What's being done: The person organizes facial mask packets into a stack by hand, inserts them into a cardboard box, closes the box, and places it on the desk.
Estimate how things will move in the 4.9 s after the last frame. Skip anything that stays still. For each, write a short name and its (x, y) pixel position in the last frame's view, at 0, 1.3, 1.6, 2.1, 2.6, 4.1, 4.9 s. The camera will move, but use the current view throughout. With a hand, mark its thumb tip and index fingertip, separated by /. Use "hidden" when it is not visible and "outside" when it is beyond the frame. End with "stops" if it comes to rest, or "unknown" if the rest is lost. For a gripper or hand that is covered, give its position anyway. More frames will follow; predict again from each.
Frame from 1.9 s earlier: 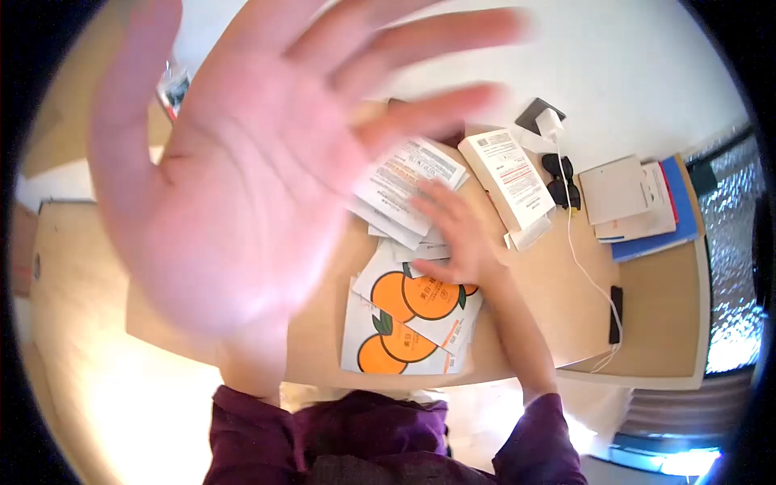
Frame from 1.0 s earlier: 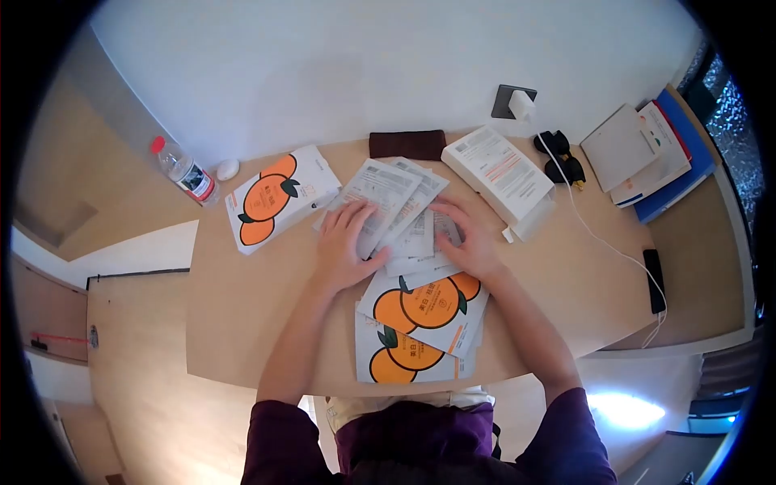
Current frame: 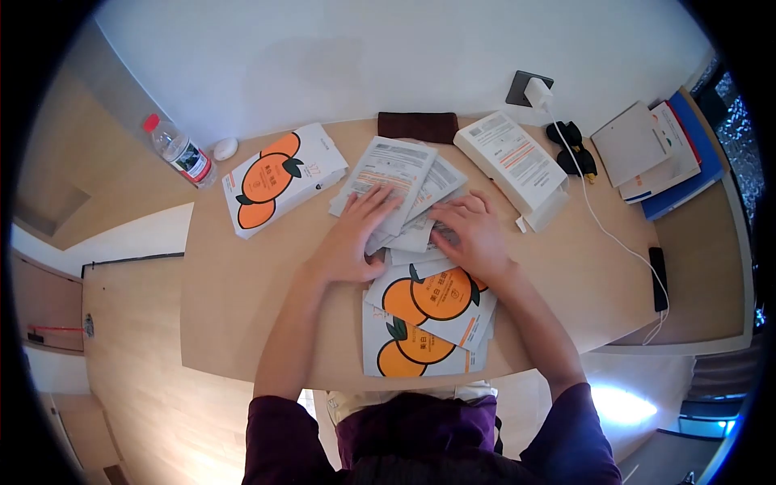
stack of orange-print facial mask packets: (394, 182) (412, 202) (415, 213) (418, 219) (420, 224) (402, 210) (338, 181)
small bunch of orange-print facial mask packets: hidden (435, 256) (435, 256) (435, 256) (435, 256) (435, 256) (440, 200)
left hand: (378, 256)/(400, 197) (377, 217)/(366, 187) (396, 232)/(369, 180) (402, 242)/(389, 213) (404, 243)/(384, 209) (384, 228)/(370, 211) (338, 200)/(325, 198)
right hand: (437, 235)/(435, 216) (451, 219)/(466, 182) (450, 228)/(467, 180) (460, 229)/(459, 197) (458, 231)/(457, 218) (498, 196)/(465, 172) (443, 247)/(451, 240)

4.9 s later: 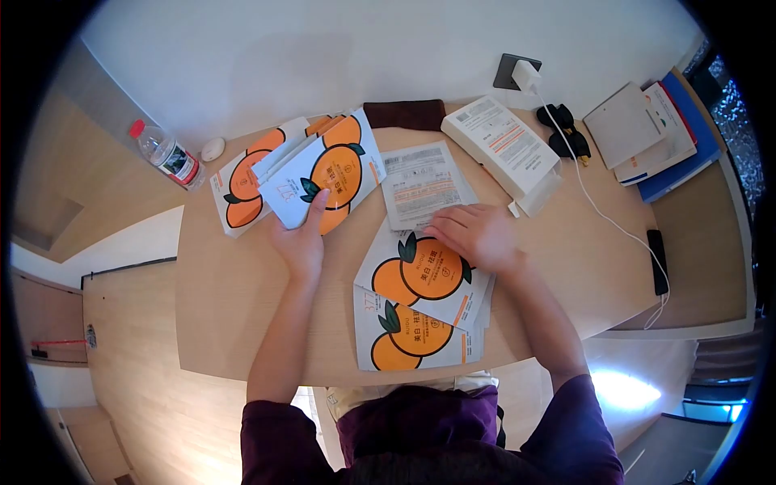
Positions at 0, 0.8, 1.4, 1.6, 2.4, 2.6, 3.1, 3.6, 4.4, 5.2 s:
stack of orange-print facial mask packets: (323, 173) (349, 179) (346, 179) (341, 179) (322, 176) (322, 176) (357, 181) (356, 179) (405, 185) (407, 212)
small bunch of orange-print facial mask packets: (424, 186) (510, 202) (433, 207) (430, 205) (425, 213) (425, 213) (468, 169) (409, 190) hidden hidden
left hand: (322, 193)/(310, 191) (346, 204)/(335, 201) (367, 216)/(356, 203) (362, 215)/(356, 204) (342, 205)/(332, 196) (345, 205)/(335, 196) (344, 201)/(343, 199) (333, 198)/(342, 201) (366, 218)/(366, 209) (376, 234)/(379, 209)
right hand: (433, 235)/(440, 228) (572, 163)/(555, 164) (468, 197)/(482, 159) (473, 200)/(480, 156) (468, 224)/(466, 156) (466, 216)/(461, 167) (524, 173)/(521, 166) (487, 168)/(473, 160) (435, 206)/(498, 137) (426, 230)/(460, 154)

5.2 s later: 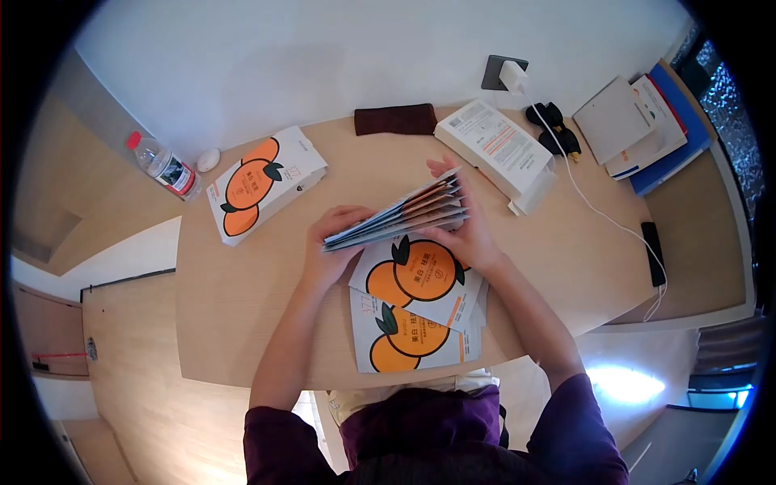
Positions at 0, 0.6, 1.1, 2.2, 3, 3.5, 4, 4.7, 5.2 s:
stack of orange-print facial mask packets: (400, 215) (399, 215) (398, 210) (398, 222) (424, 172) (440, 168) (433, 171) (427, 211) (428, 216)
orange-print cardboard mask box: (263, 183) (263, 183) (263, 183) (263, 183) (263, 183) (300, 171) (300, 174) (313, 159) (329, 163)
left hand: (370, 238)/(372, 213) (370, 236)/(373, 213) (378, 232)/(366, 217) (374, 238)/(362, 218) (335, 208)/(310, 179) (341, 197)/(324, 166) (328, 203)/(318, 177) (329, 197)/(311, 171) (335, 198)/(326, 174)
right hand: (419, 231)/(449, 155) (420, 233)/(453, 157) (420, 222)/(440, 182) (434, 228)/(452, 216) (441, 194)/(448, 174) (456, 183)/(466, 167) (470, 187)/(455, 186) (461, 205)/(446, 201) (465, 207)/(450, 207)

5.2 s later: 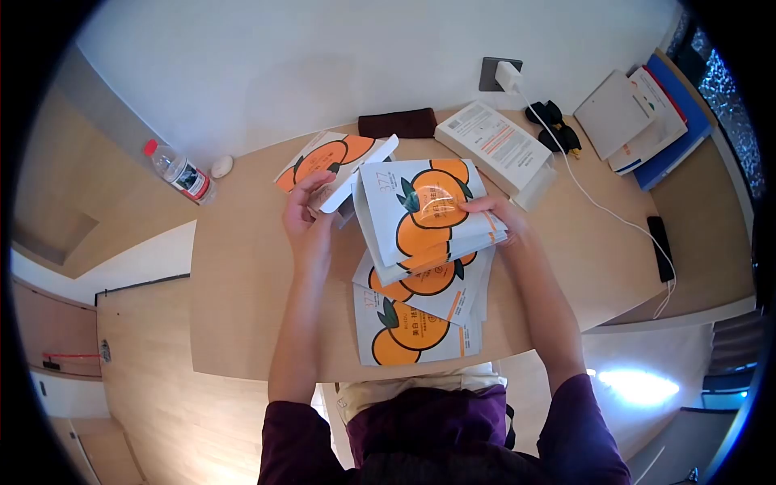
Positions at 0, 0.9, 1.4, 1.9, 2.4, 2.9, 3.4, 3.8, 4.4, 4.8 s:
stack of orange-print facial mask packets: (427, 213) (436, 189) (373, 173) (407, 189) (447, 179) (448, 180) (443, 187) (419, 214) (419, 228) (424, 209)
orange-print cardboard mask box: (330, 165) (316, 168) (316, 168) (316, 168) (316, 168) (319, 167) (324, 167) (337, 155) stops
left hand: (337, 197)/(328, 176) (335, 201)/(329, 172) (362, 176)/(344, 161) (406, 212)/(388, 187) (439, 223)/(427, 194) (334, 219)/(329, 183) (336, 196)/(320, 172) (353, 206)/(356, 187) (348, 211)/(350, 173) (349, 213)/(345, 172)
right hand: (462, 204)/(448, 204) (473, 191)/(455, 181) (448, 207)/(456, 147) (429, 216)/(430, 175) (453, 192)/(457, 168) (462, 178)/(453, 173) (456, 183)/(449, 180) (432, 212)/(428, 196) (435, 225)/(426, 207) (432, 207)/(433, 196)

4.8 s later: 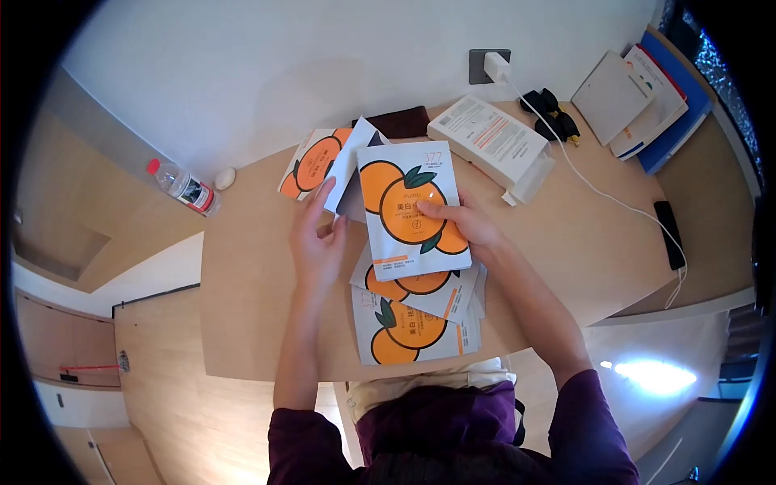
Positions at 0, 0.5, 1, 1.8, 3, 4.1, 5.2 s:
stack of orange-print facial mask packets: (413, 209) (419, 198) (436, 197) (426, 257) (416, 251) (423, 257) (390, 204)
orange-print cardboard mask box: (327, 166) (321, 173) (315, 178) (351, 179) (340, 188) (345, 193) (336, 190)
left hand: (339, 218)/(331, 178) (340, 222)/(326, 186) (335, 227)/(323, 190) (333, 243)/(342, 205) (351, 234)/(343, 212) (344, 237)/(345, 213) (355, 244)/(340, 205)
right hand: (420, 206)/(424, 195) (429, 195)/(430, 188) (450, 194)/(433, 187) (440, 244)/(421, 225) (421, 242)/(410, 220) (418, 232)/(417, 229) (408, 211)/(402, 195)

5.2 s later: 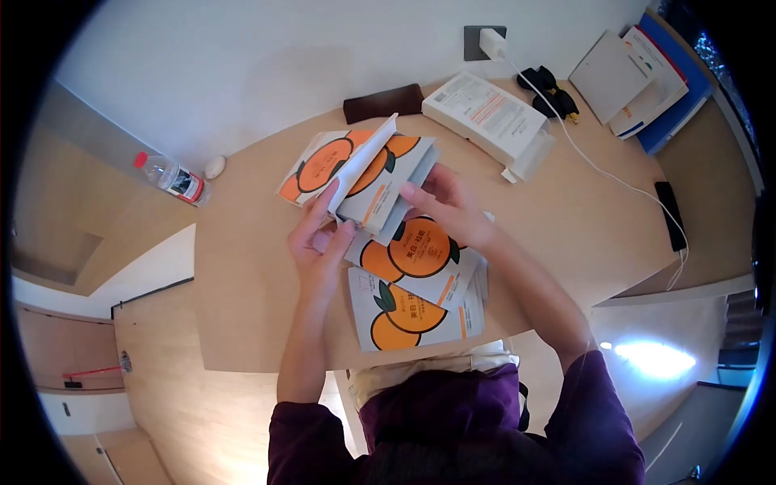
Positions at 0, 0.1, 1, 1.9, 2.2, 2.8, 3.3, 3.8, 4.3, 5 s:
stack of orange-print facial mask packets: (386, 182) (380, 171) (302, 115) (309, 107) hidden hidden hidden hidden hidden hidden
orange-print cardboard mask box: (329, 169) (330, 160) (301, 126) (316, 134) (312, 134) (308, 138) (309, 141) (314, 135) (320, 138) (320, 140)
left hand: (350, 225)/(333, 185) (342, 206)/(321, 166) (272, 129)/(262, 96) (272, 125)/(264, 101) (251, 114)/(253, 97) (254, 124)/(266, 113) (270, 137)/(257, 139) (286, 120)/(263, 91) (275, 122)/(282, 105) (281, 123)/(287, 111)
right hand: (405, 188)/(398, 172) (396, 168)/(393, 152) (342, 107)/(335, 86) (338, 108)/(343, 88) (344, 102)/(344, 62) (344, 100)/(347, 58) (357, 93)/(359, 42) (358, 81)/(368, 53) (362, 81)/(358, 69) (361, 84)/(354, 77)

